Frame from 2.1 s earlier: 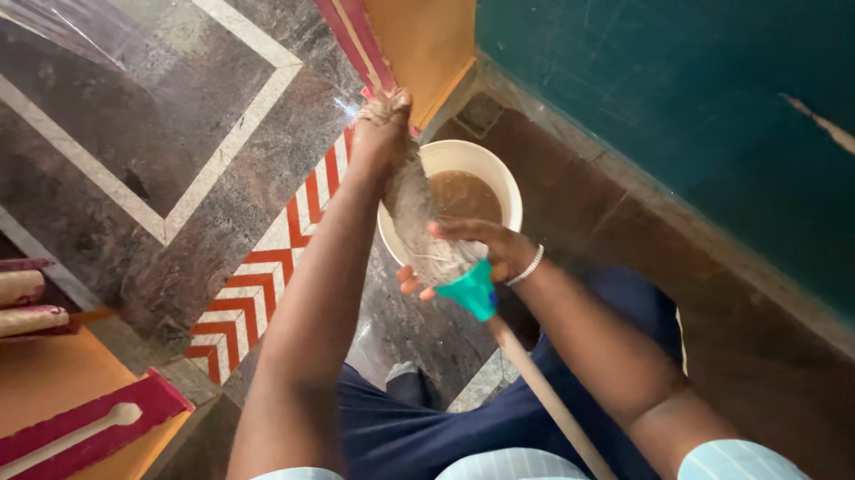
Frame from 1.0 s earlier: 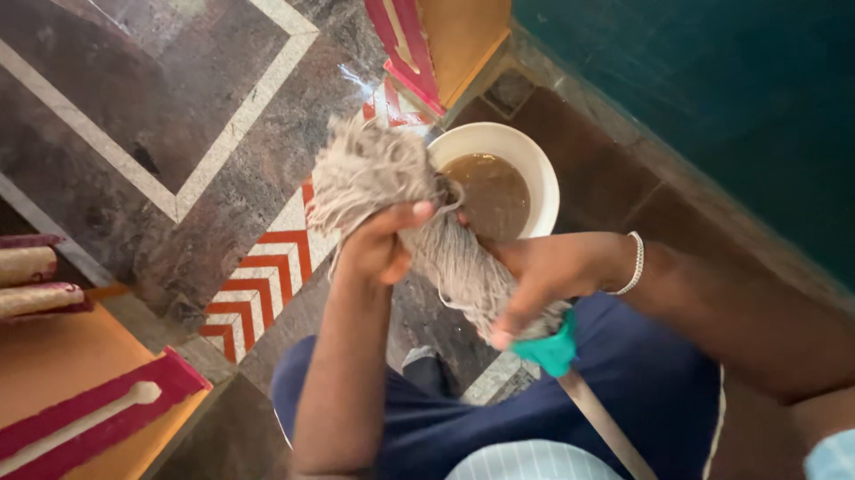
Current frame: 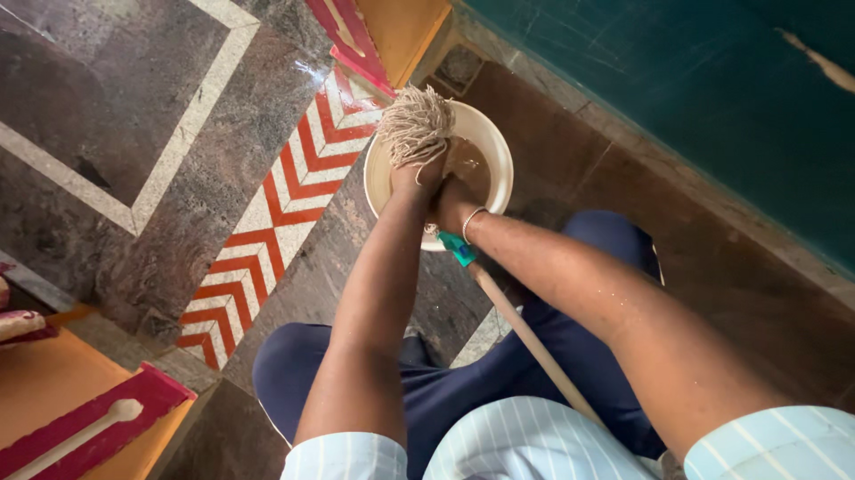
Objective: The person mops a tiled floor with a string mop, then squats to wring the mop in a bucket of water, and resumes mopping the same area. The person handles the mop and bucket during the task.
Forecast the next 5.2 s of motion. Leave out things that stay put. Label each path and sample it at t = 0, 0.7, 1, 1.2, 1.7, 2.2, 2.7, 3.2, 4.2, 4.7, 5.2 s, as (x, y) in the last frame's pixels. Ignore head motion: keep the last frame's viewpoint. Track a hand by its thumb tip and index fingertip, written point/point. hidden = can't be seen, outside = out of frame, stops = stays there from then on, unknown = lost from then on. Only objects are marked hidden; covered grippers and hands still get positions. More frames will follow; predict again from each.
string mop with blue and wooden handle: (460, 251) (460, 247) (440, 258) (442, 270) (512, 328) (505, 334) (450, 299) (430, 288) (444, 430) outside outside
left hand: (452, 135)/(438, 119) (453, 138)/(437, 129) (451, 138)/(434, 131) (463, 163)/(454, 128) (414, 172)/(450, 146) (317, 162)/(383, 107) (431, 143)/(423, 142) (440, 144)/(433, 144) (385, 353)/(423, 345) outside/(114, 471) (34, 473)/(78, 437)
right hand: (417, 206)/(429, 200) (425, 198)/(435, 181) (404, 198)/(411, 170) (408, 190)/(402, 192) (474, 217)/(398, 210) (453, 224)/(398, 235) (398, 233)/(399, 226) (392, 212)/(401, 198) (425, 328)/(427, 282) outside outside

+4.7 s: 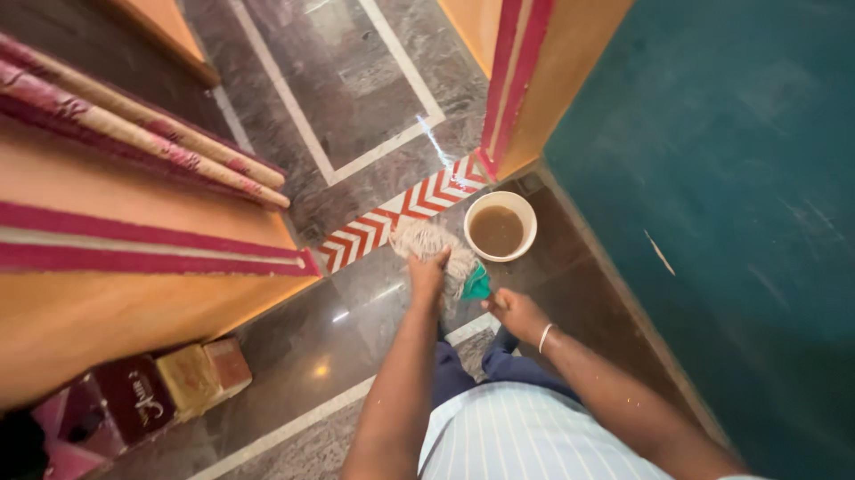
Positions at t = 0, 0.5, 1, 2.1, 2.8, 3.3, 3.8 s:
string mop with blue and wooden handle: (476, 283) (419, 256) (480, 244) (297, 87) outside outside outside
left hand: (445, 250)/(417, 244) (386, 239)/(392, 238) (386, 221)/(381, 194) (290, 71)/(288, 60) outside outside outside
right hand: (483, 303)/(502, 310) (462, 291)/(462, 276) (384, 246)/(370, 232) (335, 90)/(322, 91) outside outside outside

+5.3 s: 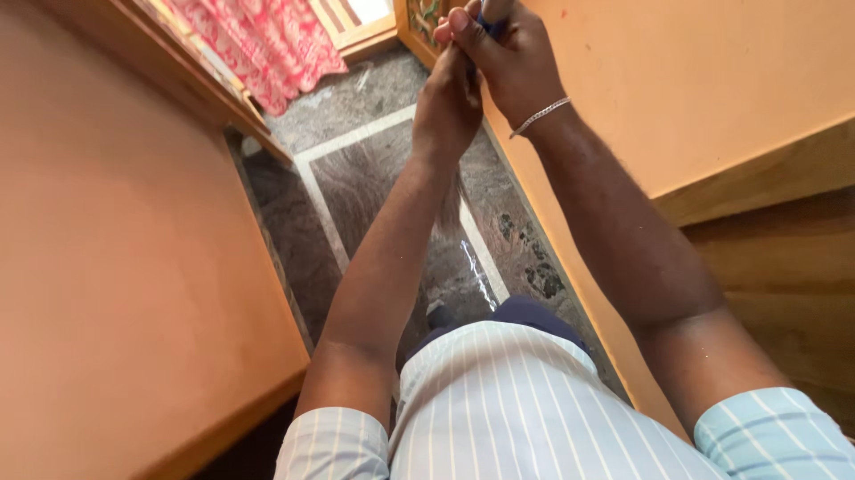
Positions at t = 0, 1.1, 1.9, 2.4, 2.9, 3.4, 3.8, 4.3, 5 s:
string mop with blue and wooden handle: (454, 187) (421, 12) outside outside (516, 1) outside outside outside (485, 10)
left hand: (473, 69)/(469, 41) (449, 74)/(420, 60) outside outside (511, 58)/(504, 63) (498, 59)/(492, 62) (454, 3)/(450, 5) outside (520, 79)/(520, 81)
right hand: (459, 19)/(460, 32) (439, 19)/(447, 26) outside outside outside outside outside outside outside

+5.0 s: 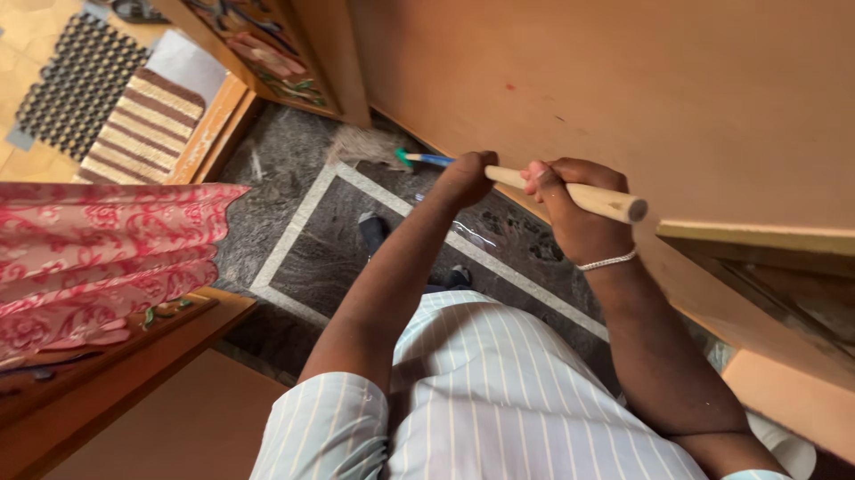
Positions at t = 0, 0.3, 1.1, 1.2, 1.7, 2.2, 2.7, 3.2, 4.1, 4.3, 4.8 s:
string mop with blue and wooden handle: (441, 161) (476, 185) (378, 131) (380, 137) (426, 198) (504, 227) (456, 195) (360, 188) (577, 333) (527, 307) (375, 211)
left hand: (491, 172)/(493, 174) (543, 189)/(532, 189) (365, 133)/(361, 122) (359, 132)/(359, 119) (476, 193)/(474, 189) (531, 222)/(537, 221) (433, 190)/(434, 174) (398, 204)/(400, 200) (569, 356)/(566, 346) (542, 330)/(536, 317) (402, 238)/(387, 205)
right hand: (537, 169)/(528, 185) (597, 170)/(591, 197) (321, 128)/(322, 129) (328, 136)/(331, 133) (499, 199)/(504, 216) (508, 251)/(524, 262) (435, 219)/(449, 221) (417, 274)/(429, 273) (645, 445)/(645, 460) (641, 425)/(637, 434) (448, 298)/(446, 293)

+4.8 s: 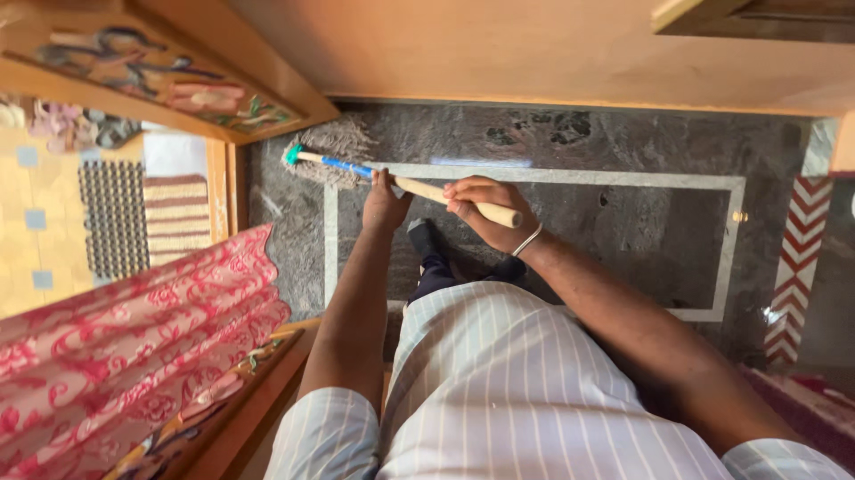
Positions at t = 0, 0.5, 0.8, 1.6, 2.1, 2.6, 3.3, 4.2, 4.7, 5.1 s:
string mop with blue and wooden handle: (363, 172) (466, 146) (485, 135) (335, 160) (550, 139) (607, 160) (725, 196) (726, 189) (786, 158) outside
left hand: (411, 189)/(383, 168) (522, 163)/(517, 158) (538, 161)/(533, 157) (385, 176)/(381, 173) (567, 185)/(564, 177) (588, 176)/(584, 161) (695, 215)/(687, 209) (691, 208)/(679, 204) (738, 189)/(730, 190) outside
right hand: (454, 204)/(452, 201) (558, 157)/(562, 163) (548, 161)/(558, 164) (410, 209)/(411, 201) (548, 166)/(563, 177) (674, 154)/(672, 148) outside outside outside outside

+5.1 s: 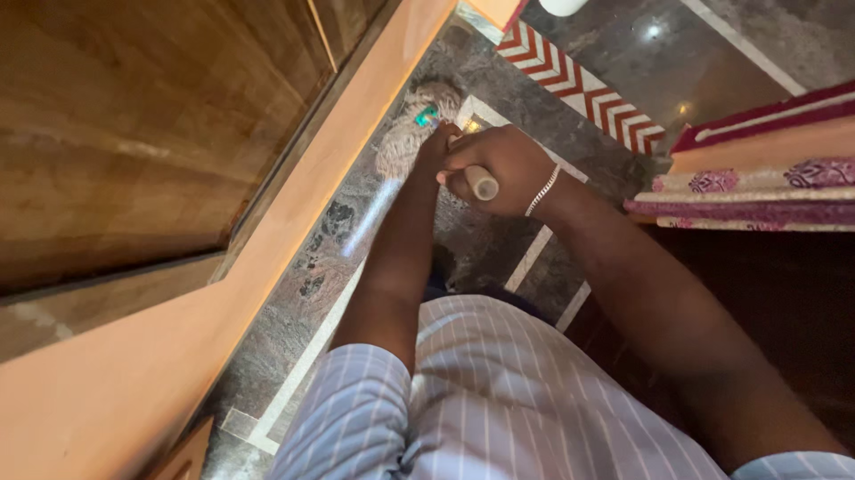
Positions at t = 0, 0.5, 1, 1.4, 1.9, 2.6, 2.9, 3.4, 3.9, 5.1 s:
string mop with blue and wooden handle: (432, 120) (367, 218) (412, 154) outside (491, 73) outside outside (482, 75) (476, 176) outside
left hand: (465, 139)/(462, 138) (436, 172)/(425, 172) (451, 135)/(445, 141) (535, 35)/(528, 36) (515, 66)/(503, 75) outside outside (499, 57)/(484, 56) (478, 138)/(465, 137) (389, 417)/(380, 417)
right hand: (445, 185)/(457, 180) (443, 118)/(443, 130) (520, 45)/(520, 56) outside outside outside outside outside (599, 65)/(596, 78) outside

